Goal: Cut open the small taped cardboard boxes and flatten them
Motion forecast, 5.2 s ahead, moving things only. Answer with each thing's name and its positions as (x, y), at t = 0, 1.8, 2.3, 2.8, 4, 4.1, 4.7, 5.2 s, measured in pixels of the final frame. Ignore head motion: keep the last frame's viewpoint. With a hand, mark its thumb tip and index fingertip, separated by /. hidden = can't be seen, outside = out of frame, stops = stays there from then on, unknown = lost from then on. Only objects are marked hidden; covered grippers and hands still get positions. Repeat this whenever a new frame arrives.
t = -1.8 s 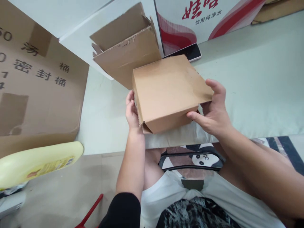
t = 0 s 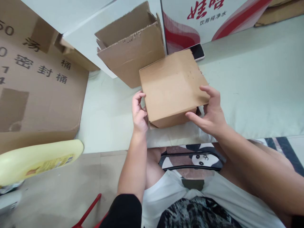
small plain brown cardboard box: (172, 89) (187, 86) (186, 85) (186, 86) (185, 85) stops
left hand: (146, 111)/(143, 98) (161, 122)/(156, 94) (158, 120)/(157, 96) (157, 116)/(156, 96) (157, 115)/(156, 98) (157, 115)/(156, 98) (157, 111)/(154, 99) (157, 109)/(154, 99)
right hand: (184, 115)/(197, 89) (224, 91)/(228, 84) (223, 94)/(227, 90) (221, 95)/(226, 91) (220, 96)/(219, 94) (220, 96)/(219, 94) (218, 97)/(217, 96) (216, 99)/(214, 98)

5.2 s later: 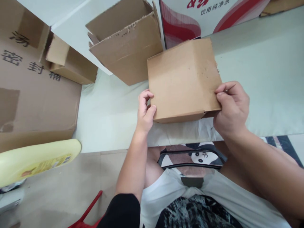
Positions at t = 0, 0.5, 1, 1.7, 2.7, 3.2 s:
left hand: (155, 107)/(151, 97) (155, 106)/(152, 97) (155, 106)/(152, 96) (155, 106)/(152, 97) (152, 104)/(150, 94) (161, 103)/(150, 91)
right hand: (217, 96)/(215, 95) (216, 96)/(214, 96) (216, 97)/(213, 97) (215, 96)/(213, 96) (216, 97)/(213, 97) (223, 98)/(225, 96)

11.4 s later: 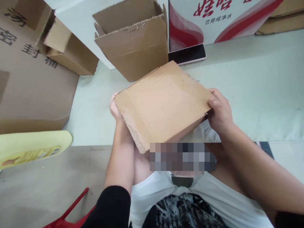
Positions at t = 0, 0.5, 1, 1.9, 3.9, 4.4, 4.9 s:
small plain brown cardboard box: (163, 106) (173, 110) (175, 105) (177, 106) (174, 89) (168, 88) (163, 86)
right hand: (205, 98)/(200, 99) (217, 92)/(213, 100) (218, 94)/(216, 105) (221, 93)/(212, 103) (217, 92)/(207, 97) (190, 107)/(183, 101) (204, 97)/(197, 91)

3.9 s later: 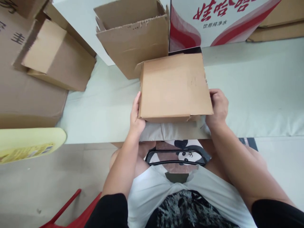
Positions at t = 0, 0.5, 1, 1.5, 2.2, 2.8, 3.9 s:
small plain brown cardboard box: (173, 87) (168, 86) (163, 85) (164, 87) stops
right hand: (213, 91)/(204, 96) (188, 105)/(181, 99) (201, 95)/(194, 90) (187, 106)/(186, 101) (195, 103)/(193, 109) (197, 103)/(200, 109) (191, 105)/(192, 112)

